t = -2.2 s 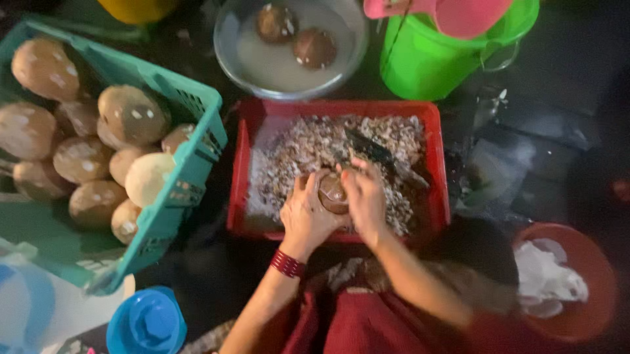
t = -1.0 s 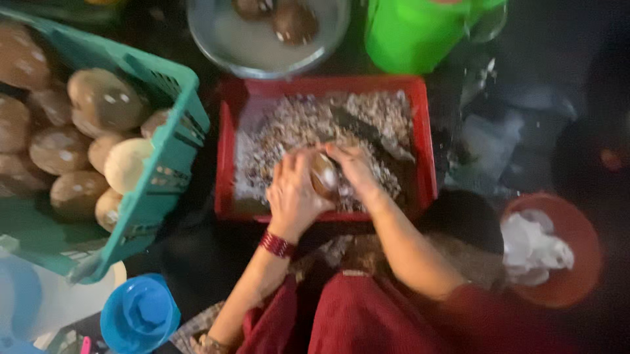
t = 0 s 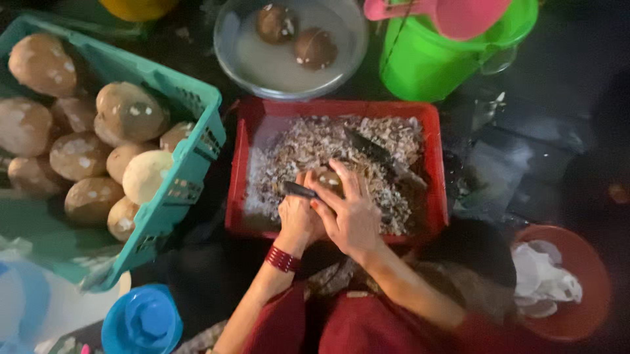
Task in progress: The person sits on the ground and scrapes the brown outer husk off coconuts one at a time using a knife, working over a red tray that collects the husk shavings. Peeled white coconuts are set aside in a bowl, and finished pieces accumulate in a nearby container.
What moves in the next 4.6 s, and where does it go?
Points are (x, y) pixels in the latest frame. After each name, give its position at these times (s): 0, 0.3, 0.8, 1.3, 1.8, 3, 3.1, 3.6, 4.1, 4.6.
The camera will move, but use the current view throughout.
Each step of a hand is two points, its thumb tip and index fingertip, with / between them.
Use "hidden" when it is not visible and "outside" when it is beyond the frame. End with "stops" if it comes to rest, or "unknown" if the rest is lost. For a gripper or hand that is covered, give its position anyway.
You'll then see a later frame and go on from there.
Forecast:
small coconut kernel: (325, 188) (325, 189) (321, 191) (329, 196) (333, 198) (333, 194) (319, 192) (330, 196) (334, 191) (322, 192)
small black-handled peeling knife: (302, 191) (305, 184) (316, 177) (343, 178) (349, 184) (351, 188) (315, 182) (342, 174) (349, 181) (322, 173)
left hand: (338, 205)/(316, 168) (340, 201)/(327, 167) (341, 194)/(321, 164) (340, 223)/(320, 180) (341, 226)/(334, 171) (342, 218)/(327, 169) (342, 199)/(319, 158) (337, 212)/(322, 172) (346, 215)/(330, 171) (341, 208)/(315, 168)
right hand: (319, 193)/(319, 177) (321, 188)/(323, 171) (338, 176)/(338, 163) (337, 176)/(326, 178) (340, 176)/(330, 183) (342, 175)/(330, 177) (332, 185)/(334, 177) (335, 173)/(324, 179) (340, 169)/(327, 178) (337, 177)/(336, 178)

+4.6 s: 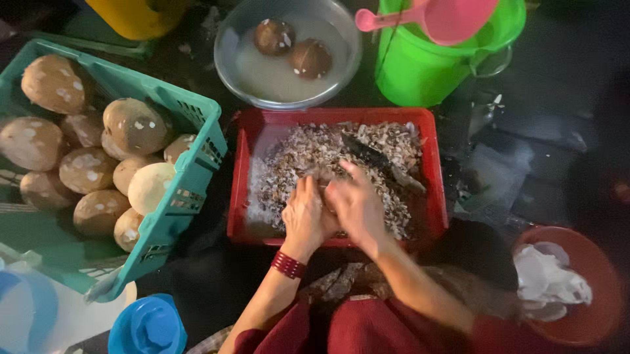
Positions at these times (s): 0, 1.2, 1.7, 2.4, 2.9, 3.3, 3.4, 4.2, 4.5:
small coconut kernel: (323, 198) (334, 199) (332, 195) (337, 199) (324, 199) (330, 201) (325, 196) stops
small black-handled peeling knife: (323, 179) (337, 171) (353, 182) (349, 178) (333, 182) (346, 186) (338, 172) (308, 191) (302, 190)
left hand: (343, 213)/(316, 174) (348, 224)/(323, 174) (351, 219)/(326, 175) (353, 222)/(332, 176) (336, 225)/(303, 172) (345, 222)/(318, 179) (339, 220)/(311, 180) (339, 205)/(314, 169) (336, 207)/(312, 172)
right hand: (338, 183)/(337, 183) (340, 178)/(334, 182) (349, 177)/(338, 176) (346, 175)/(336, 177) (336, 185)/(325, 184) (333, 190)/(325, 191) (340, 181)/(333, 176) (324, 196)/(323, 180) (326, 189)/(329, 189)

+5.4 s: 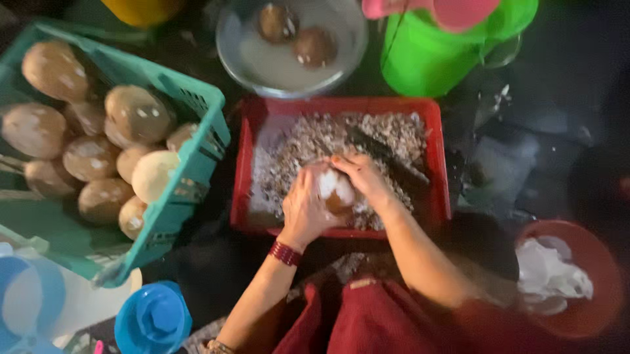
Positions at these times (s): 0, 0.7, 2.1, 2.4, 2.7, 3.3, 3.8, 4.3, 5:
small black-handled peeling knife: (335, 159) (324, 168) (335, 159) (351, 164) (338, 162) (347, 163) (341, 150) (357, 171) (327, 166)
left hand: (345, 214)/(322, 169) (348, 210)/(320, 161) (344, 211)/(332, 164) (343, 207)/(312, 157) (339, 205)/(321, 161) (342, 201)/(318, 163) (341, 212)/(322, 166) (332, 218)/(328, 164) (342, 210)/(318, 167)
right hand: (331, 168)/(323, 168) (333, 176)/(331, 174) (336, 170)/(328, 176) (353, 160)/(343, 161) (346, 165)/(336, 166) (344, 170)/(340, 170) (345, 167)/(345, 171) (360, 165)/(343, 161) (335, 173)/(336, 169)

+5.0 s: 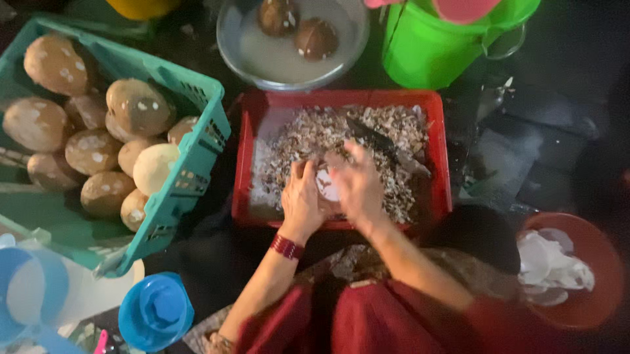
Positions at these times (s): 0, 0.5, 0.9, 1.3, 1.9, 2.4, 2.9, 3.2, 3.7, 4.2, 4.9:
small black-handled peeling knife: (329, 160) (313, 161) (335, 156) (340, 161) (338, 154) (337, 157) (337, 159) (318, 170) (331, 163) (344, 156) (337, 152)
left hand: (344, 204)/(320, 161) (339, 183)/(321, 155) (352, 197)/(329, 158) (348, 204)/(312, 155) (346, 209)/(329, 165) (351, 206)/(331, 163) (347, 200)/(324, 155) (349, 192)/(325, 159) (346, 209)/(333, 157) (342, 203)/(322, 162) (350, 205)/(330, 156)
right hand: (337, 167)/(338, 163) (339, 165)/(335, 158) (345, 166)/(344, 164) (342, 164)/(341, 169) (341, 157)/(334, 156) (344, 159)/(345, 155) (350, 161)/(347, 152) (334, 168)/(334, 160) (344, 164)/(337, 172) (338, 162)/(327, 166) (336, 158)/(334, 162)

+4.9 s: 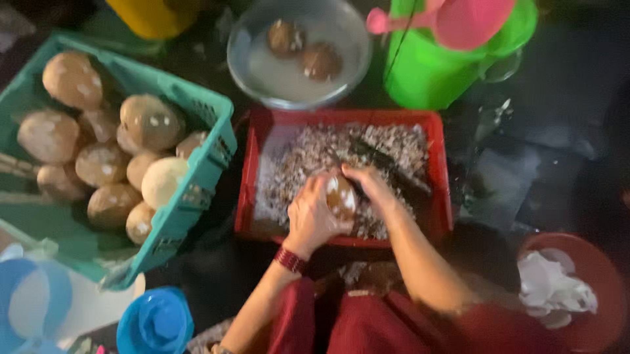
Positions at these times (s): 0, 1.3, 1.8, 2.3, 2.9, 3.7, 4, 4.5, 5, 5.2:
small coconut kernel: (338, 198) (332, 196) (332, 188) (332, 192) (331, 195) (337, 192) (334, 191) (328, 198) (327, 194) (323, 188)
small black-handled peeling knife: (340, 167) (357, 187) (361, 175) (339, 168) (362, 189) (351, 171) (357, 180) (360, 179) (348, 187) (303, 193)
left hand: (353, 220)/(333, 171) (344, 225)/(327, 173) (346, 220)/(328, 164) (346, 214)/(325, 173) (351, 216)/(310, 169) (351, 216)/(330, 172) (346, 213)/(327, 171) (348, 225)/(313, 173) (349, 218)/(316, 169) (346, 209)/(319, 163)
right hand: (339, 173)/(337, 177) (349, 168)/(336, 171) (357, 170)/(344, 167) (338, 176)/(333, 177) (355, 170)/(344, 171) (348, 173)/(344, 166) (349, 175)/(345, 175) (360, 171)/(352, 167) (346, 178)/(339, 175) (334, 185)/(336, 185)

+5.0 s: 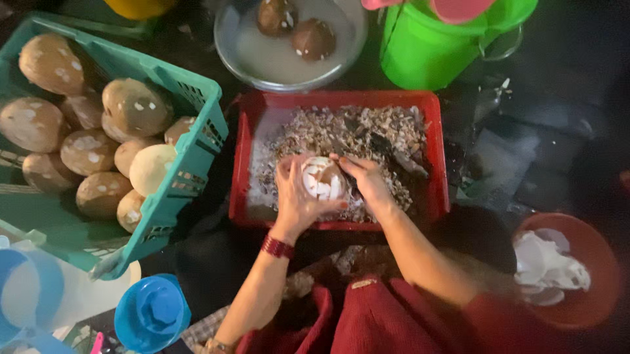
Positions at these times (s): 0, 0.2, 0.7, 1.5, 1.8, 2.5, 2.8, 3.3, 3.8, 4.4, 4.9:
small black-handled peeling knife: (344, 172) (298, 179) (345, 159) (341, 158) (311, 160) (352, 177) (316, 174) (339, 156) (308, 159) (317, 159) (340, 153)
left hand: (345, 204)/(310, 155) (341, 194)/(313, 148) (344, 200)/(325, 159) (347, 201)/(310, 159) (337, 181)/(315, 159) (342, 204)/(313, 155) (342, 188)/(318, 151) (342, 204)/(324, 157) (341, 207)/(327, 161) (346, 190)/(319, 150) (345, 206)/(324, 158)
right hand: (341, 164)/(334, 160) (329, 171)/(331, 171) (340, 161)/(332, 160) (346, 157)/(338, 153) (339, 163)/(336, 165) (342, 155)/(330, 161) (335, 175)/(332, 163) (337, 160)/(330, 164) (335, 161)/(336, 161) (339, 160)/(339, 151) (341, 158)/(332, 161)

